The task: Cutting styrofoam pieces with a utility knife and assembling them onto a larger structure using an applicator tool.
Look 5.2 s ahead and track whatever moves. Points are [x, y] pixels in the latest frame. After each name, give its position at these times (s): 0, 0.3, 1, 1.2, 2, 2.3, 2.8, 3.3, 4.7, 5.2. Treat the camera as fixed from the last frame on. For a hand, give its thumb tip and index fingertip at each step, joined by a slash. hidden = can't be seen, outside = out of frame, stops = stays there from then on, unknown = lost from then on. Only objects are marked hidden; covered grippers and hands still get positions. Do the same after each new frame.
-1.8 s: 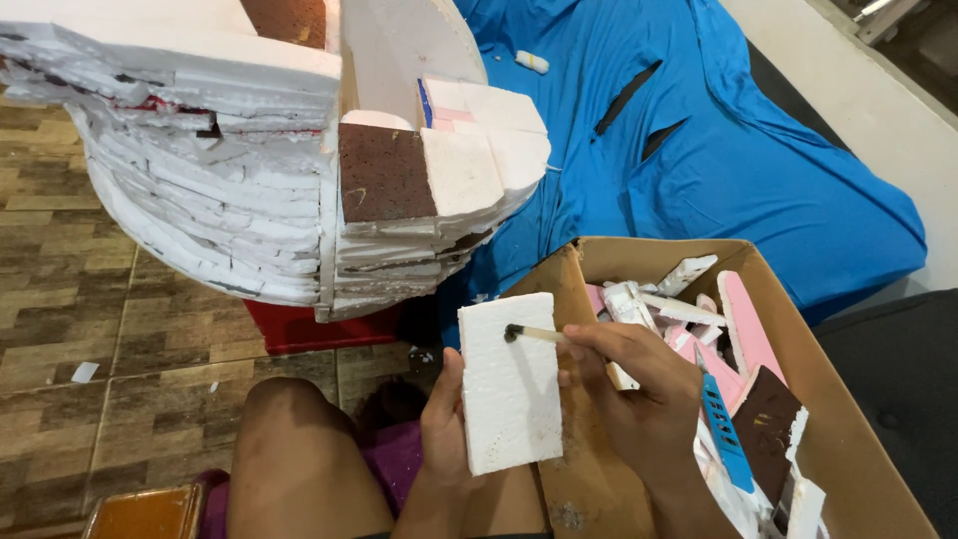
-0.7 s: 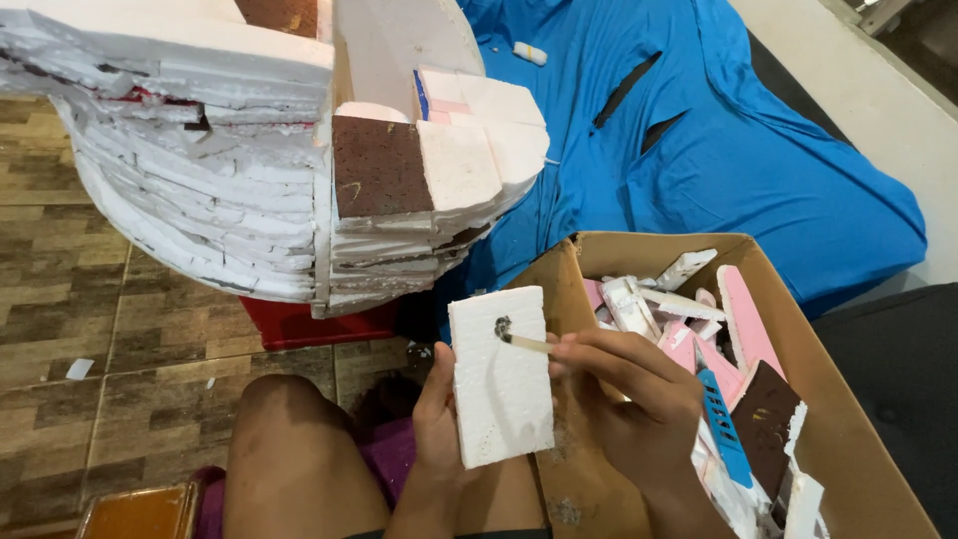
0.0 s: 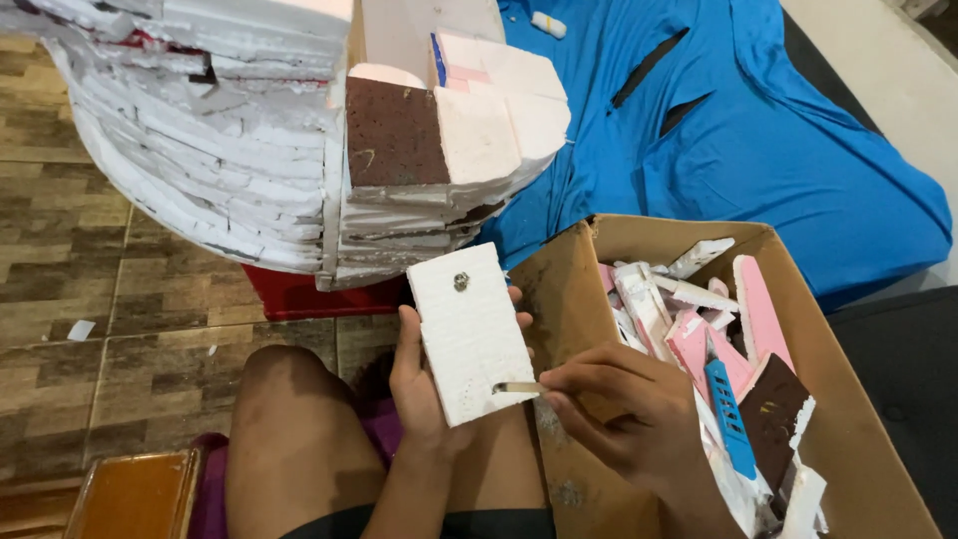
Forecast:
white rectangular styrofoam piece: [472, 334] [466, 330] [468, 331] [467, 333] [467, 334] [481, 339] [499, 346] [490, 344] [474, 342] [482, 340]
glue stick with blackened tip: [525, 388] [520, 385] [519, 380] [510, 389] [525, 374] [536, 350] [531, 342] [529, 356] [511, 360] [575, 332]
left hand: [403, 312]/[476, 271] [398, 311]/[465, 265] [402, 313]/[468, 268] [399, 314]/[468, 269] [400, 315]/[470, 272] [416, 318]/[486, 276] [438, 322]/[504, 286] [429, 321]/[498, 282] [410, 325]/[478, 277] [420, 323]/[488, 280]
right hand: [549, 399]/[548, 383] [545, 398]/[538, 379] [544, 401]/[526, 381] [537, 412]/[521, 397] [547, 400]/[538, 382] [561, 372]/[559, 345] [550, 361]/[549, 341] [543, 372]/[547, 359] [535, 391]/[527, 379] [603, 361]/[607, 343]

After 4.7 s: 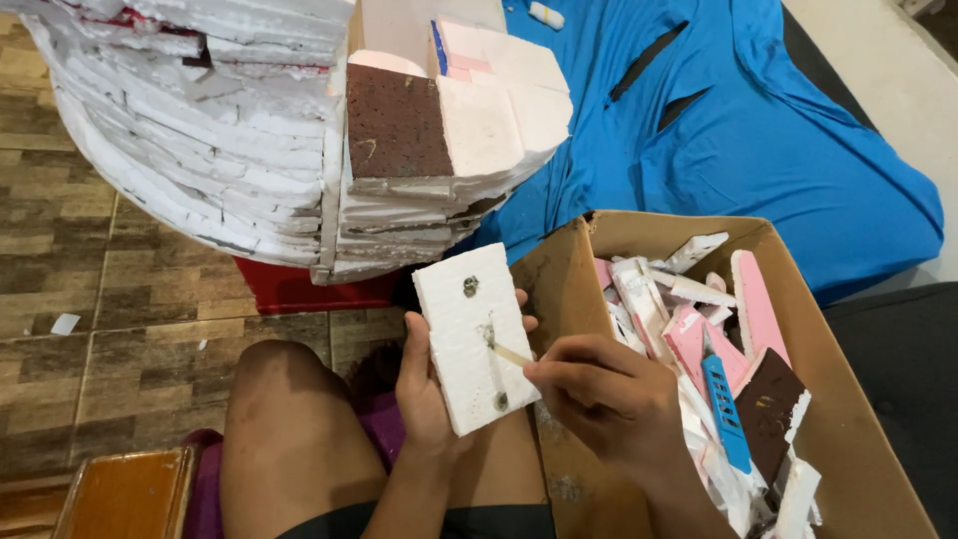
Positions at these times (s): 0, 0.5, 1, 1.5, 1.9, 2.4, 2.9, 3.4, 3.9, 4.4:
white rectangular styrofoam piece: [476, 338] [485, 336] [668, 12] [603, 46] [565, 54] [560, 59] [562, 59] [563, 59] [549, 65] [546, 64]
glue stick with blackened tip: [515, 358] [580, 330] [728, 275] [704, 306] [687, 312] [681, 313] [674, 312] [668, 312] [662, 318] [659, 318]
left hand: [411, 320]/[481, 273] [421, 318]/[491, 275] [634, 77]/outside [567, 90]/[595, 30] [544, 92]/[554, 41] [541, 97]/[542, 54] [550, 85]/[543, 55] [553, 80]/[547, 55] [536, 69]/[543, 58] [540, 69]/[544, 60]
right hand: [538, 389]/[531, 378] [607, 360]/[613, 342] [749, 298]/[755, 286] [719, 326]/[722, 315] [702, 333]/[703, 321] [696, 331]/[697, 320] [690, 330]/[689, 319] [683, 330]/[682, 319] [678, 336]/[677, 327] [676, 337]/[675, 327]

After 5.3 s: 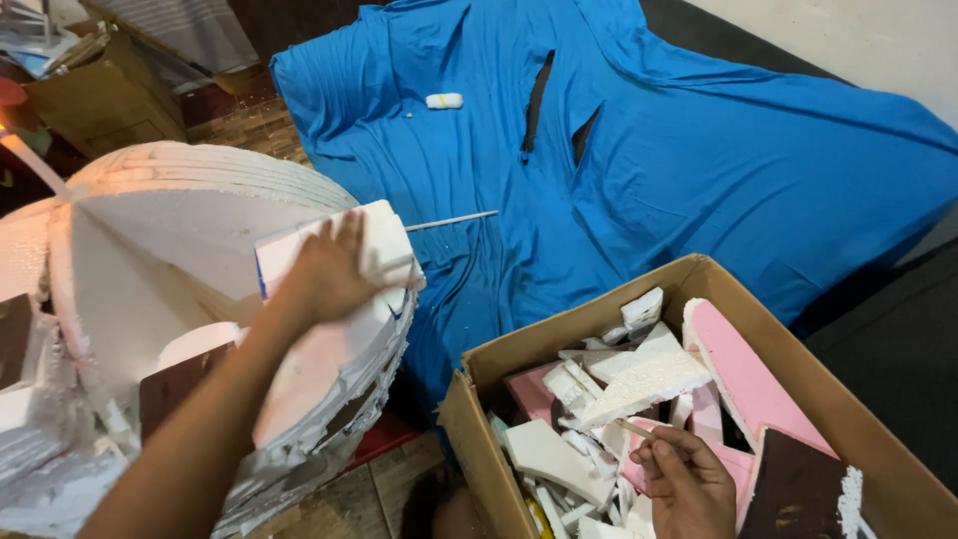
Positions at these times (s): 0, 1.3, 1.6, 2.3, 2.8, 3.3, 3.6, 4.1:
left hand: [416, 280]/[360, 209] [395, 356]/[349, 249] [396, 341]/[352, 260] [398, 312]/[362, 220] [393, 301]/[375, 236] stops

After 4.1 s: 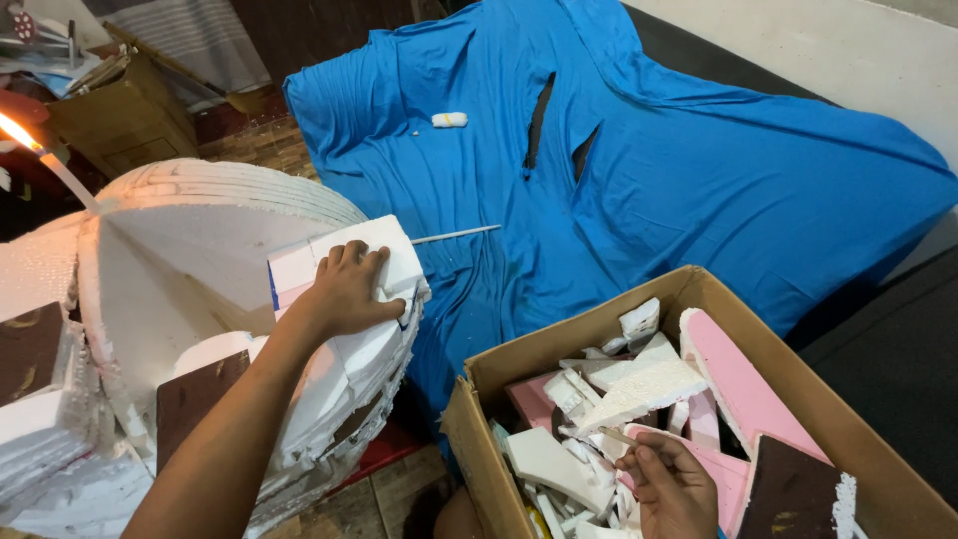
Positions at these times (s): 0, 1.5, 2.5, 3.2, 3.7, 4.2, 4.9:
glue stick with blackened tip: [620, 437] [618, 436] [619, 430] [621, 426] [485, 471] [303, 531] outside
left hand: [399, 310]/[385, 250] [436, 337]/[389, 254] [430, 363]/[404, 288] unknown
right hand: [648, 454]/[640, 438] [644, 454]/[637, 437] [645, 448]/[639, 432] [653, 440]/[646, 428] [490, 409]/[485, 400] outside/[290, 487] [243, 505]/[296, 440]

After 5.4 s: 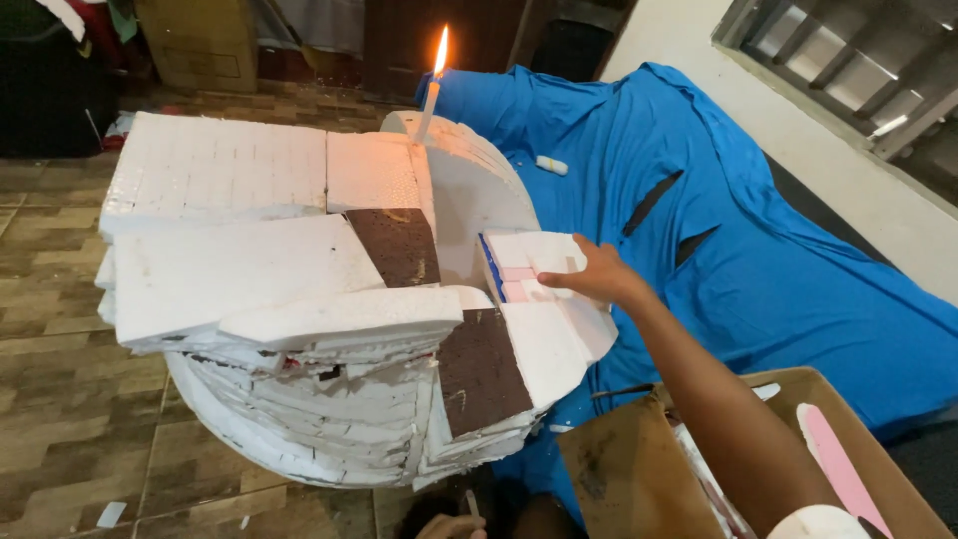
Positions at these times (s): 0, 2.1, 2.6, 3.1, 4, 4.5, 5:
glue stick with blackened tip: [473, 505] hidden hidden [489, 516] outside [549, 136] [653, 245]
right hand: [542, 280]/[577, 238] [580, 263]/[581, 286] [568, 277]/[565, 284] [614, 378]/[601, 360] outside [556, 161]/[563, 154] [677, 282]/[669, 262]

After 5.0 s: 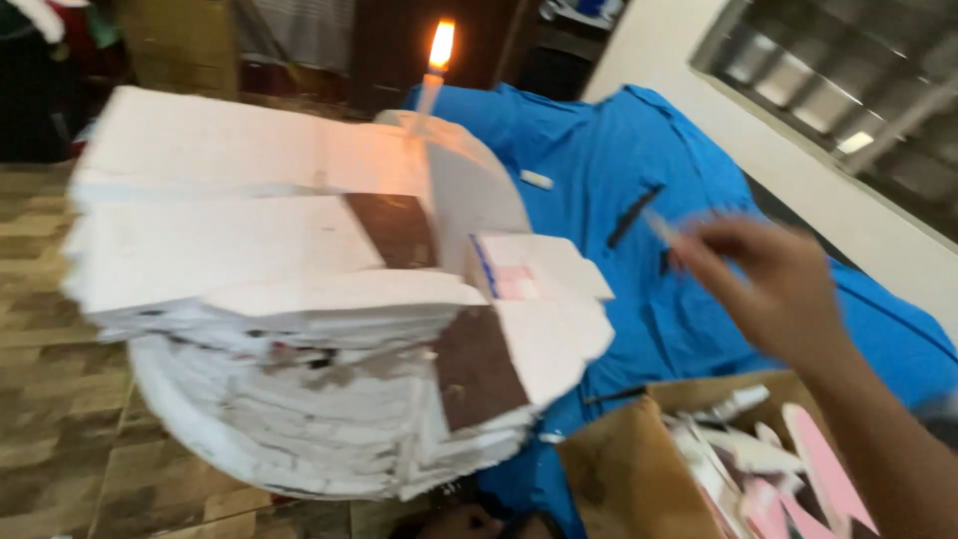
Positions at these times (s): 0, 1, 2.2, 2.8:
glue stick with blackened tip: [660, 228] outside [495, 313] [486, 313]
left hand: [501, 529]/[489, 529] outside outside outside
right hand: [685, 262]/[676, 245] outside [501, 323]/[503, 321] [488, 325]/[502, 332]

